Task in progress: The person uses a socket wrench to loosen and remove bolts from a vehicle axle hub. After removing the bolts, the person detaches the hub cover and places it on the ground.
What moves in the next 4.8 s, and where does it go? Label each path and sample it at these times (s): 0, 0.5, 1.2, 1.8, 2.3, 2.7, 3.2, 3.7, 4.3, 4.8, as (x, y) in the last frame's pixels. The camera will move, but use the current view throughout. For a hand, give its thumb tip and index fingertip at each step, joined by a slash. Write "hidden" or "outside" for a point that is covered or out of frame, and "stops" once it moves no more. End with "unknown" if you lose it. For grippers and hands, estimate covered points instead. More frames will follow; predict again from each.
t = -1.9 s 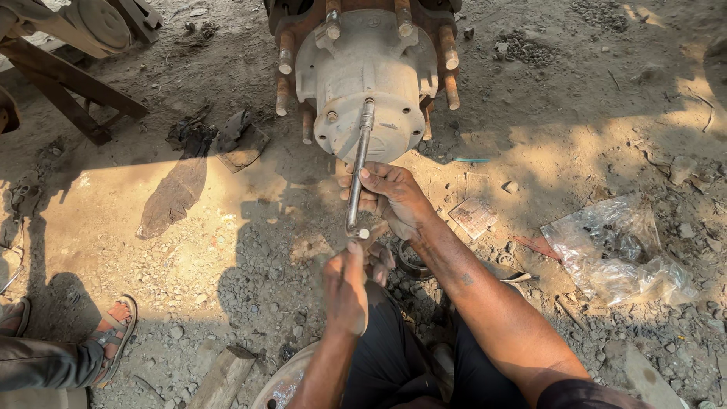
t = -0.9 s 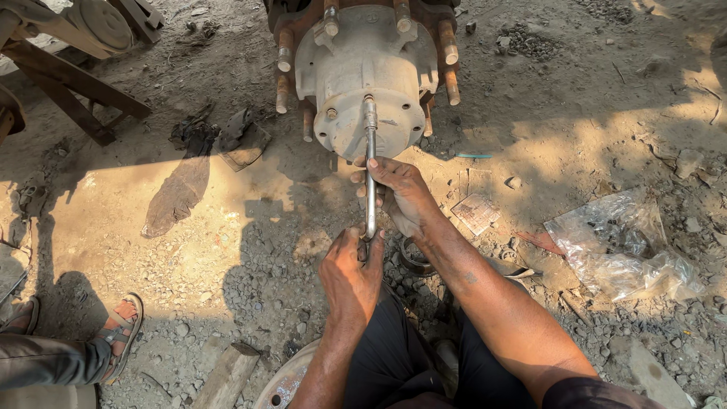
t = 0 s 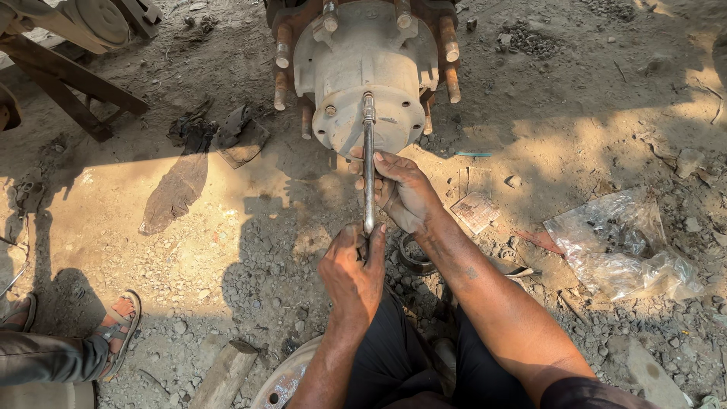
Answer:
L-shaped chrome socket wrench: (368, 168) (362, 166) (365, 170) (413, 164) (408, 165) (396, 169) (390, 171) (389, 172) (448, 155) (468, 166)
short steel bolt: (368, 95) (368, 95) (368, 94) (364, 100) (362, 100) (342, 105) (341, 108) (338, 113) (482, 184) (572, 228)
left hand: (380, 228)/(370, 229) (339, 236)/(384, 223) (344, 213)/(359, 237) (377, 106)/(359, 98) (376, 99)/(352, 98) (362, 99)/(344, 105) (361, 102)/(343, 109) (359, 105)/(345, 113) (479, 254)/(478, 261) (593, 228)/(591, 218)
right hand: (380, 155)/(359, 154) (368, 162)/(352, 168) (368, 163)/(358, 173) (415, 146)/(397, 157) (408, 148)/(394, 160) (397, 152)/(383, 163) (391, 152)/(378, 166) (391, 154)/(377, 165) (443, 155)/(422, 170) (469, 151)/(439, 177)

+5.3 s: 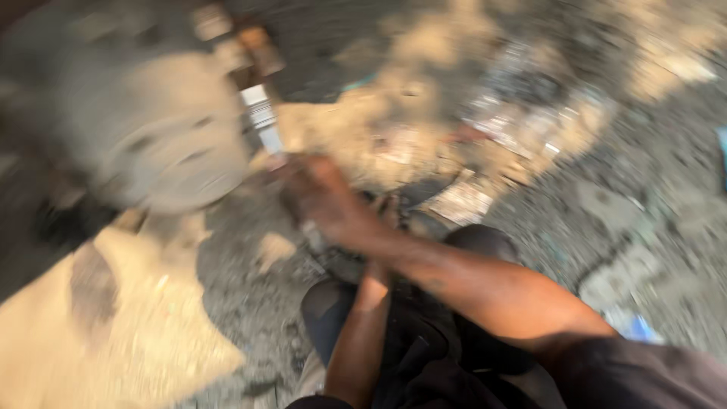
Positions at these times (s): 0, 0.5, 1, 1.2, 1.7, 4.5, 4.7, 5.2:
L-shaped chrome socket wrench: (282, 165) (207, 234) (186, 240) (177, 243) (169, 241) (158, 257) (170, 252) (164, 245)
left hand: (394, 193)/(386, 187) (244, 302)/(273, 283) (256, 300)/(215, 307) (235, 311)/(206, 311) (229, 318)/(240, 290) (170, 346)/(207, 337) (204, 330)/(237, 327) (204, 327)/(235, 297)
right hand: (283, 187)/(263, 173) (174, 222)/(180, 254) (182, 198)/(174, 234) (173, 198)/(155, 229) (180, 230)/(180, 237) (161, 269)/(157, 274) (180, 259)/(172, 261) (180, 249)/(174, 256)

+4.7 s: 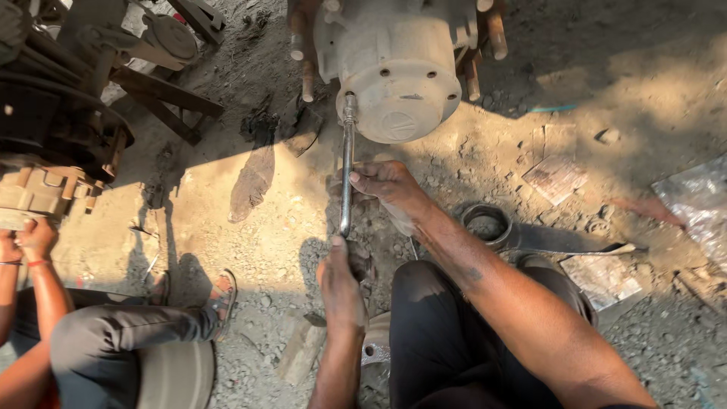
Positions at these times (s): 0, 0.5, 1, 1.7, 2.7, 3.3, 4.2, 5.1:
L-shaped chrome socket wrench: (346, 170) (348, 162) (355, 167) (346, 177) (393, 186) (423, 165) (405, 165) (484, 170)
short steel bolt: (350, 97) (353, 93) (356, 92) (354, 95) (342, 117) (334, 117) hidden (698, 211)
left hand: (337, 238)/(357, 252) (343, 234)/(372, 227) (367, 235)/(365, 233) (363, 232)/(365, 233) (361, 106)/(353, 111) (342, 110)/(340, 128) (531, 223)/(531, 224) (722, 213)/(724, 214)
right hand: (350, 179)/(341, 178) (354, 172)/(344, 176) (356, 171)/(349, 179) (357, 172)/(356, 175) (379, 188)/(391, 207) (405, 164)/(407, 182) (395, 171)/(391, 183) (477, 169)/(469, 174)

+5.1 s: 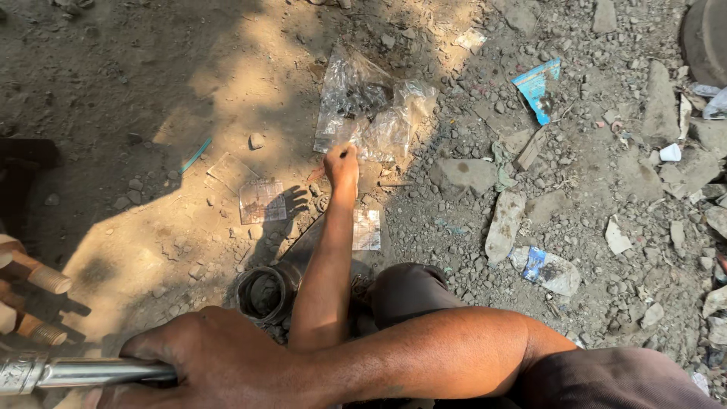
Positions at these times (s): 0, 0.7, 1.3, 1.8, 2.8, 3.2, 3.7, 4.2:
L-shaped chrome socket wrench: (148, 371) outside outside outside (88, 395) (138, 352) (150, 319) (145, 313)
left hand: (353, 143)/(355, 141) (300, 277)/(306, 272) (321, 277)/(324, 277) (318, 279)/(322, 281) (318, 272)/(316, 271) (317, 268)/(317, 267) (151, 328)/(155, 304) (35, 350)/(41, 335)
right hand: (128, 403)/(142, 386) outside outside outside outside (104, 339)/(123, 362) (107, 293)/(119, 325) (99, 287)/(114, 319)

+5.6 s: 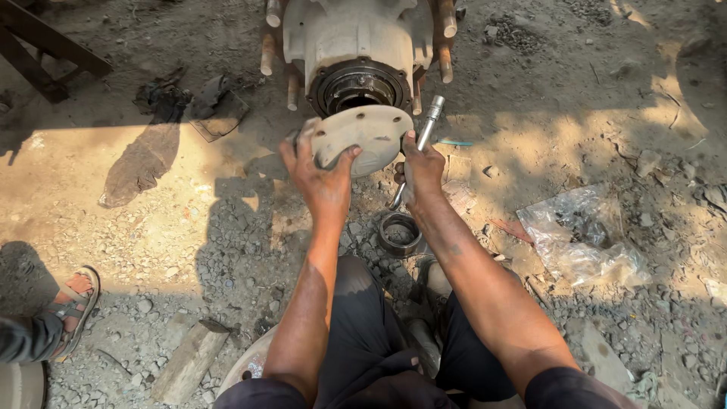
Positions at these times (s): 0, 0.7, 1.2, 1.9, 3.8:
L-shaped chrome socket wrench: (416, 153) (447, 172) (457, 185) (444, 173) hidden
round grey metal hub cover: (361, 141) (400, 177) (440, 194) (563, 245) (609, 252)
left hand: (362, 150)/(321, 123) (385, 229)/(355, 210) (388, 228)/(384, 233) (509, 243)/(503, 244) (442, 261)/(440, 272)
right hand: (410, 132)/(403, 138) (422, 173)/(435, 156) (440, 182)/(452, 167) (438, 173)/(428, 165) (510, 153)/(500, 149)

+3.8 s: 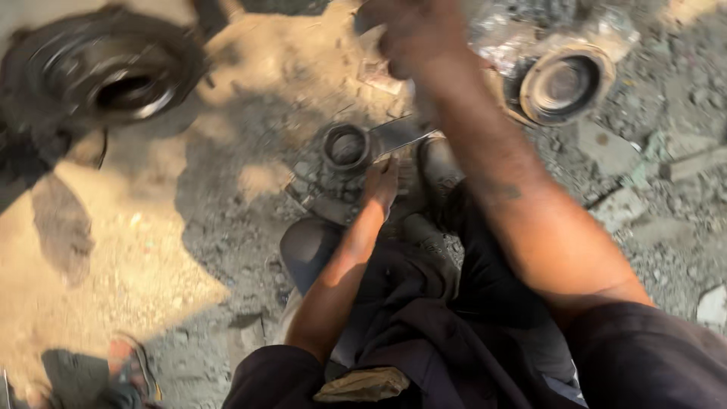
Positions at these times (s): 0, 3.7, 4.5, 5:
L-shaped chrome socket wrench: hidden hidden (286, 105) (320, 67)
left hand: (397, 157)/(402, 167) (271, 308)/(274, 313) (268, 310)/(276, 317) (256, 313)/(261, 315)

